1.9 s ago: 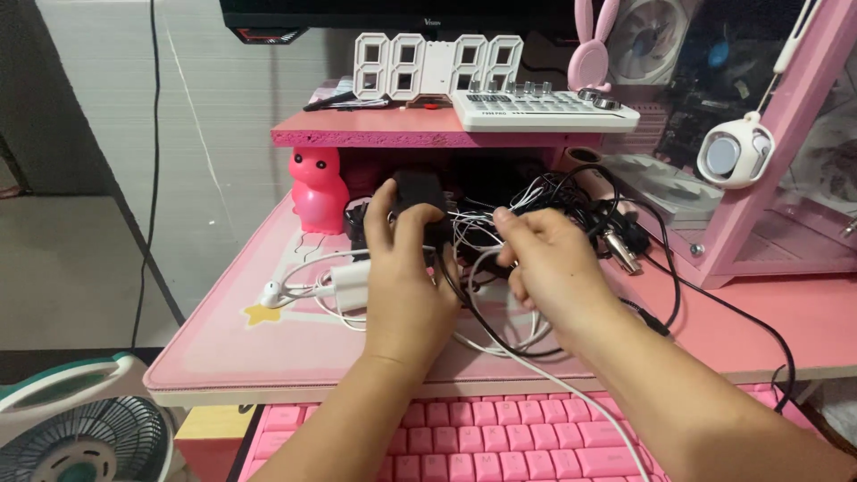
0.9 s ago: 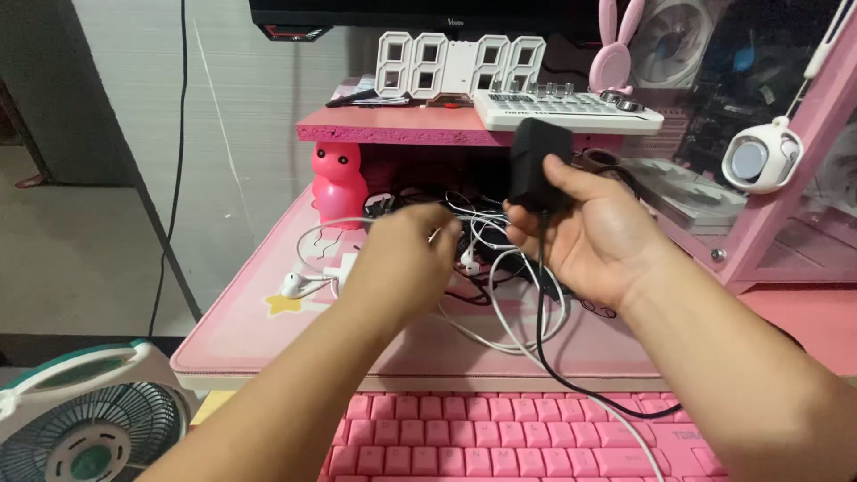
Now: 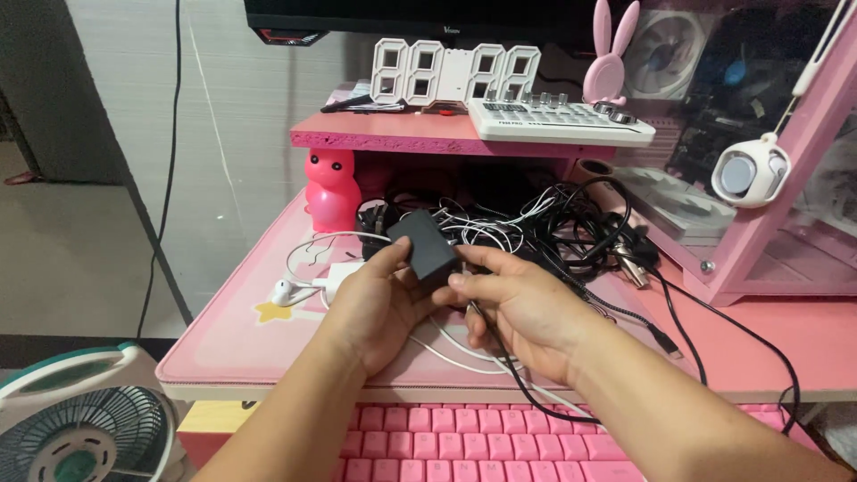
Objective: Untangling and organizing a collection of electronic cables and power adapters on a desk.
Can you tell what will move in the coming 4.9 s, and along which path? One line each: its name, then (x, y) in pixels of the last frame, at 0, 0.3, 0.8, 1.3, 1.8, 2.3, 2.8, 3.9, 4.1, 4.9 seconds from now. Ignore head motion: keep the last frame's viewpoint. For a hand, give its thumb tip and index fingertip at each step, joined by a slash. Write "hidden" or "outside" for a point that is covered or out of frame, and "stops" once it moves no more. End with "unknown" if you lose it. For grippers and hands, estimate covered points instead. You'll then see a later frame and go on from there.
black power adapter with cord: (424, 246) (407, 249) (408, 248) (406, 249) (407, 249) (408, 246) (408, 248) (424, 262) (429, 263) (440, 273)
left hand: (402, 241)/(435, 255) (388, 236)/(428, 245) (388, 238)/(433, 250) (388, 238)/(430, 249) (388, 238)/(432, 250) (387, 237)/(431, 249) (389, 239)/(430, 250) (431, 244)/(429, 255) (437, 250)/(439, 259) (451, 260)/(449, 270)
right hand: (459, 281)/(447, 255) (454, 289)/(445, 275) (454, 290)/(444, 285) (452, 290)/(440, 286) (454, 289)/(441, 290) (454, 288)/(447, 288) (456, 292)/(444, 290) (507, 266)/(505, 270) (469, 256)/(465, 264) (474, 265)/(470, 266)

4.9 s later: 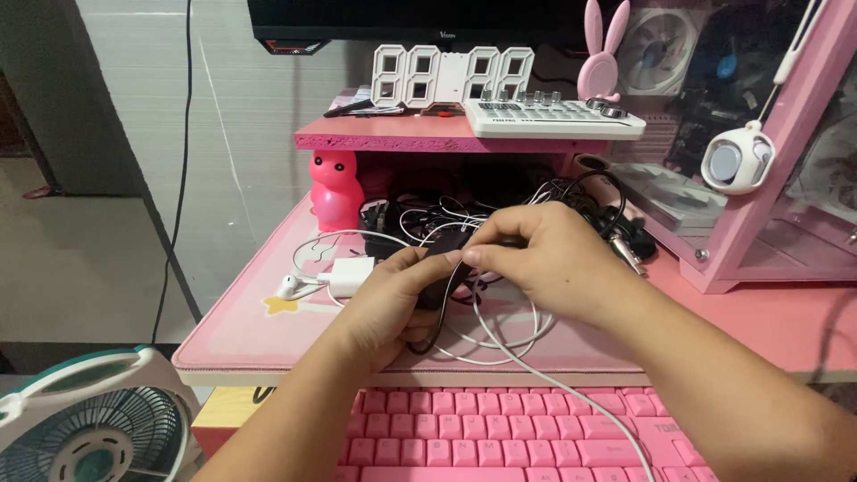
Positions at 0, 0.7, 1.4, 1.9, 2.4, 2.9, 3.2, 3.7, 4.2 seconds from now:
black power adapter with cord: (441, 268) (445, 262) (446, 264) (453, 267) (456, 274) (463, 276) (467, 271) (453, 258) (259, 191)
left hand: (451, 254)/(450, 266) (463, 266)/(448, 257) (465, 265)/(455, 267) (478, 294)/(464, 272) (485, 304)/(471, 278) (487, 305)/(475, 282) (494, 299)/(480, 284) (482, 270)/(470, 279) (216, 135)/(276, 157)
right hand: (473, 259)/(469, 261) (492, 284)/(487, 262) (489, 279)/(479, 257) (491, 276)/(483, 266) (489, 296)/(481, 281) (498, 273)/(478, 255) (501, 264)/(488, 253) (517, 220)/(500, 221) (610, 209)/(592, 205)

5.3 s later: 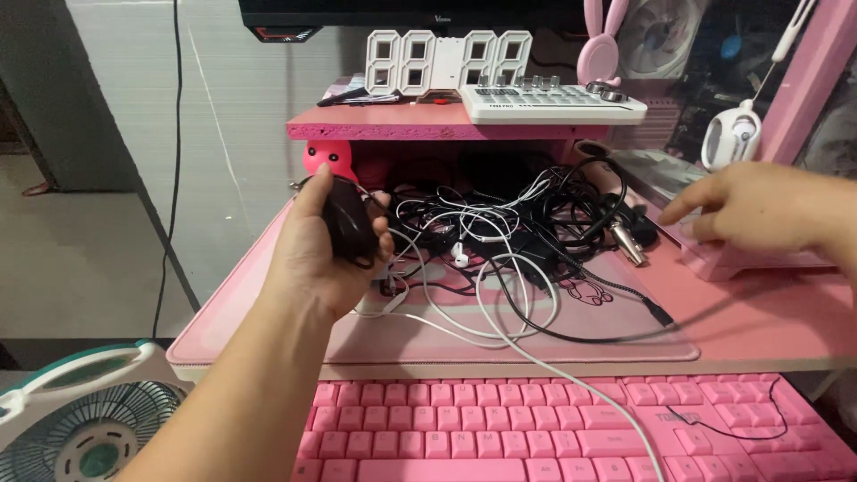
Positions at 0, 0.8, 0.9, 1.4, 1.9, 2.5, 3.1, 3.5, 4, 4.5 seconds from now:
black power adapter with cord: (348, 221) (355, 245) (358, 246) (383, 243) (315, 239) (293, 276) (372, 234) (414, 166) (427, 203) (422, 251)
white charger with cable: (493, 297) (493, 297) (493, 297) (474, 284) (497, 242) (513, 258) (513, 258) (513, 258) (526, 246) (517, 140)
left hand: (315, 164)/(359, 184) (343, 197)/(376, 212) (346, 200)/(377, 205) (379, 199)/(406, 213) (295, 189)/(341, 200) (258, 233)/(323, 258) (361, 183)/(414, 207) (388, 92)/(450, 135) (410, 141)/(473, 184) (419, 206)/(468, 243)
right hand: (690, 232)/(671, 218) (466, 232)/(432, 269) (454, 239)/(430, 283) (497, 281)/(475, 268) (570, 183)/(578, 158) (387, 257)/(366, 256) (489, 186)/(459, 184) (559, 291)/(551, 305) (545, 274)/(547, 285) (596, 21)/(578, 36)

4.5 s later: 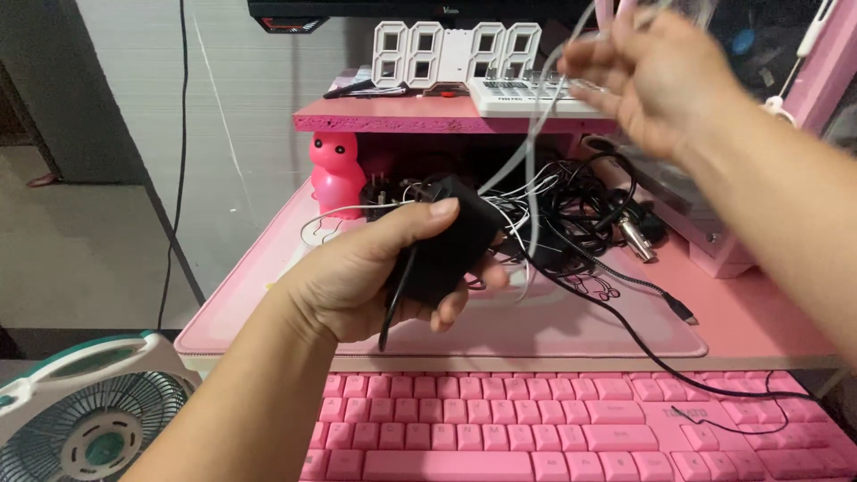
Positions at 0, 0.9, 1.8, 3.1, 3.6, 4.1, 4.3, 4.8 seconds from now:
black power adapter with cord: (445, 244) (430, 269) (417, 268) (417, 277) (417, 275) (419, 277) (419, 274) (437, 260)
white charger with cable: (536, 134) (476, 260) (556, 197) (592, 186) (593, 204) (602, 218) (581, 236) (581, 236)
left hand: (444, 197)/(490, 236) (438, 238)/(461, 269) (420, 235)/(444, 267) (421, 239)/(447, 274) (419, 237)/(441, 265) (422, 240)/(444, 267) (422, 235)/(447, 265) (431, 209)/(462, 249)
right hand: (622, 11)/(603, 27) (498, 289)/(479, 277) (623, 198)/(646, 212) (630, 100)/(609, 145) (630, 133)/(620, 158) (628, 141)/(676, 58) (646, 132)/(659, 37) (598, 202)/(583, 144)

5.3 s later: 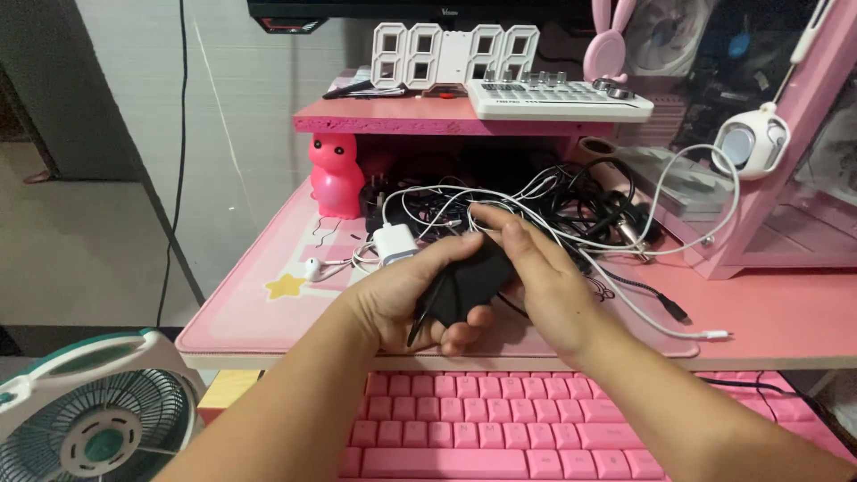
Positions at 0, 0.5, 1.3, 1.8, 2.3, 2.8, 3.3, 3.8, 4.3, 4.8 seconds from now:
black power adapter with cord: (467, 280) (464, 291) (456, 265) (457, 267) (461, 265) (459, 265) (463, 270) (463, 272) (459, 262) (480, 281)
left hand: (464, 228)/(489, 278) (467, 236)/(512, 313) (445, 214)/(483, 273) (438, 216)/(482, 267) (459, 236)/(480, 266) (462, 238)/(481, 263) (467, 243)/(484, 269) (470, 249)/(478, 264) (471, 247)/(478, 259) (485, 260)/(498, 275)
right hand: (512, 226)/(473, 216) (489, 236)/(471, 233) (493, 263)/(489, 287) (482, 261)/(491, 292) (485, 263)/(489, 295) (478, 268)/(480, 300) (484, 273)/(484, 303) (488, 272)/(498, 302) (511, 273)/(521, 273) (498, 240)/(493, 236)

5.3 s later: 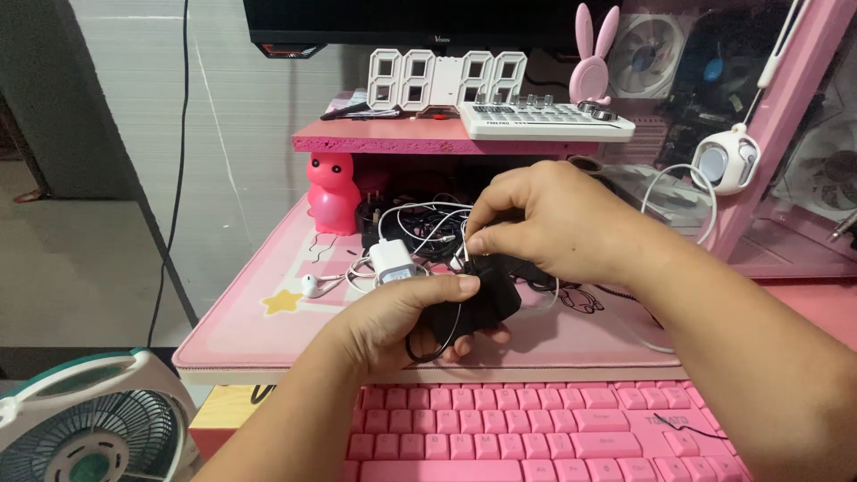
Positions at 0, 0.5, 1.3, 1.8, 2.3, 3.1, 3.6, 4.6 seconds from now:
black power adapter with cord: (473, 300) (480, 313) (471, 310) (461, 291) (451, 281) (447, 281) (452, 286) (455, 292)
left hand: (470, 277)/(492, 298) (477, 305)/(498, 306) (468, 292)/(493, 307) (462, 264)/(479, 288) (448, 253)/(465, 274) (445, 251)/(459, 270) (456, 249)/(454, 269) (464, 257)/(461, 274)
right hand: (480, 251)/(472, 237) (475, 267)/(475, 275) (470, 252)/(464, 270) (478, 269)/(468, 270) (491, 292)/(478, 291) (477, 303)/(476, 313) (478, 304)/(472, 313) (479, 313)/(484, 319)

